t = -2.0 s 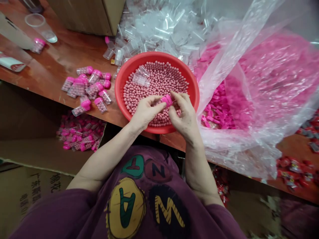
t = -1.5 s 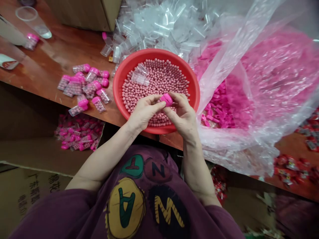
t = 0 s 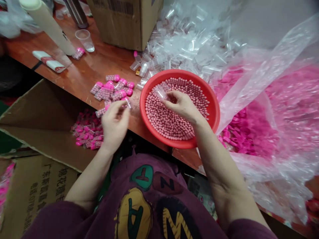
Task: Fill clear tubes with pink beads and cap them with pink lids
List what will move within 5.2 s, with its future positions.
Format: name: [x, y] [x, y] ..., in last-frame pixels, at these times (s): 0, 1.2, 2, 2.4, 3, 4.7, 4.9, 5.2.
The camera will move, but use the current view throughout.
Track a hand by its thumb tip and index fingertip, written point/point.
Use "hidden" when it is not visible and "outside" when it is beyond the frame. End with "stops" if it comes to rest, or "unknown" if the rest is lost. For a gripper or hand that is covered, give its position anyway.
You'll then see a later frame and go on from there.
clear plastic tube: [161, 94] [188, 123] [181, 121] [182, 120] [181, 120] [135, 105] [99, 122] hidden
pink plastic lid: hidden [217, 137] [189, 112] [201, 113] [186, 115] [139, 101] [103, 120] hidden
left hand: [129, 108]/[128, 102] [183, 124]/[189, 122] [182, 119]/[186, 118] [183, 119]/[188, 119] [185, 118]/[187, 119] [142, 107]/[137, 97] [107, 116]/[105, 109] [162, 119]/[168, 116]
right hand: [162, 102]/[162, 99] [219, 140]/[216, 138] [190, 116]/[184, 108] [199, 116]/[196, 109] [189, 118]/[182, 113] [180, 120]/[177, 106] [176, 126]/[171, 125] [179, 123]/[177, 119]

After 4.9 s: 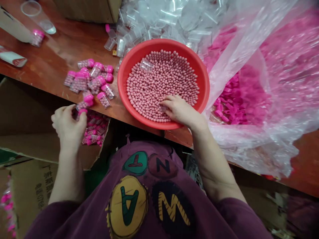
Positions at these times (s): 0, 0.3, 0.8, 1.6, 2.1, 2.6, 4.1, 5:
clear plastic tube: [164, 106] [166, 100] [164, 95] [179, 95] [167, 98] [167, 97] [167, 97] [162, 95]
pink plastic lid: hidden hidden hidden [220, 110] [176, 85] [179, 84] [169, 91] [165, 89]
left hand: [86, 108]/[83, 100] [145, 100]/[151, 95] [159, 94]/[158, 97] [181, 95]/[179, 94] [170, 94]/[174, 93] [170, 94]/[171, 94] [169, 92]/[169, 94] [165, 93]/[169, 89]
right hand: [166, 107]/[162, 107] [168, 103]/[165, 99] [190, 99]/[193, 85] [220, 109]/[223, 111] [180, 86]/[178, 85] [183, 87]/[179, 83] [164, 102]/[166, 87] [158, 102]/[164, 83]

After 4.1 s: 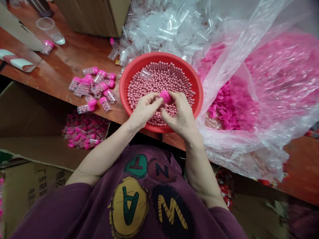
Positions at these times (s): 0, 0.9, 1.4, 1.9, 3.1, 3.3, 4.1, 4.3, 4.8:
clear plastic tube: [163, 102] [160, 100] [159, 103] [156, 100] hidden hidden hidden hidden hidden
clear plastic tube: [147, 74] [147, 74] [147, 74] [147, 74] [162, 100] [156, 100] [171, 101] [165, 102] [165, 102]
pink plastic lid: [165, 96] [162, 94] [160, 98] [156, 94] hidden hidden hidden hidden hidden
pink plastic lid: hidden hidden hidden hidden hidden hidden [222, 109] [224, 98] [169, 96]
right hand: [160, 107]/[162, 93] [155, 106]/[160, 89] [155, 107]/[158, 99] [149, 108]/[152, 91] [163, 96]/[164, 95] [194, 101]/[191, 97] [218, 108]/[220, 109] [217, 100]/[223, 98] [175, 102]/[172, 96]

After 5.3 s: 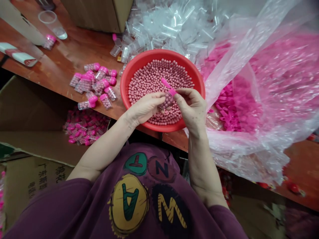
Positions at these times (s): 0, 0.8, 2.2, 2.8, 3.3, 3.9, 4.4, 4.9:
clear plastic tube: [167, 100] [165, 101] [166, 103] [93, 110] hidden hidden hidden hidden
pink plastic lid: [171, 90] [167, 93] [170, 93] [95, 104] hidden hidden hidden hidden
handful of empty clear tubes: hidden hidden hidden hidden hidden hidden [163, 49] [168, 23]
left hand: [169, 97]/[172, 99] [167, 96]/[169, 99] [172, 93]/[168, 100] [102, 107]/[96, 100] [124, 79]/[121, 70] [128, 75]/[124, 63] [157, 61]/[156, 46] unknown
right hand: [173, 94]/[175, 91] [172, 97]/[168, 96] [156, 107]/[167, 86] [155, 107]/[154, 97] [155, 109]/[152, 105] [205, 55]/[199, 63] [169, 48]/[175, 45] [170, 25]/[176, 1]

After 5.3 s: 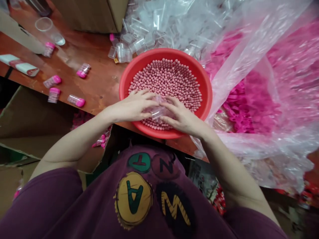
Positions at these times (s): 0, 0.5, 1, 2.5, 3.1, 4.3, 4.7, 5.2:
handful of empty clear tubes: [158, 110] [165, 120] stops
clear plastic tube: hidden [156, 95] [174, 106] [158, 85] [179, 99] [172, 104] [169, 107] [176, 114]
pink plastic lid: hidden hidden hidden hidden [247, 113] [175, 96] [171, 98] [181, 105]
left hand: [149, 114]/[158, 109] [156, 102]/[155, 102] [173, 106]/[172, 107] [160, 90]/[161, 90] [191, 103]/[189, 100] [175, 102]/[177, 104] [173, 102]/[174, 102] [187, 108]/[180, 110]
right hand: [159, 117]/[156, 104] [172, 126]/[166, 128] [176, 122]/[175, 129] [228, 111]/[221, 104] [238, 111]/[242, 105] [180, 98]/[176, 96] [177, 104]/[170, 100] [190, 90]/[176, 84]

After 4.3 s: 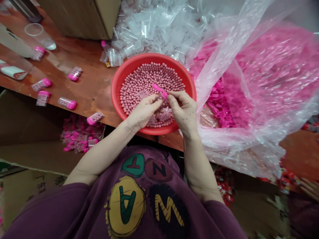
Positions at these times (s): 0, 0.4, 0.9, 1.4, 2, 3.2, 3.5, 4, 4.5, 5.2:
clear plastic tube: [162, 102] [159, 105] [165, 110] [164, 105] [163, 106] [91, 101] stops
pink plastic lid: [164, 94] [160, 96] [169, 102] [168, 98] [168, 98] [111, 98] [98, 98] stops
clear plastic tube: [144, 94] [144, 94] [144, 94] [144, 94] [144, 94] [140, 91] [151, 86] [149, 84] [169, 96] [152, 109]
left hand: [164, 100]/[166, 101] [162, 99]/[162, 99] [174, 104]/[168, 105] [167, 97]/[164, 103] [168, 96]/[166, 103] unknown
right hand: [168, 95]/[164, 94] [165, 100]/[159, 98] [175, 87]/[164, 83] [151, 115]/[164, 90] [153, 116]/[166, 93] [143, 93]/[141, 95] [152, 88]/[152, 89] [176, 95]/[172, 91] [201, 102]/[196, 99] [158, 110]/[156, 105]

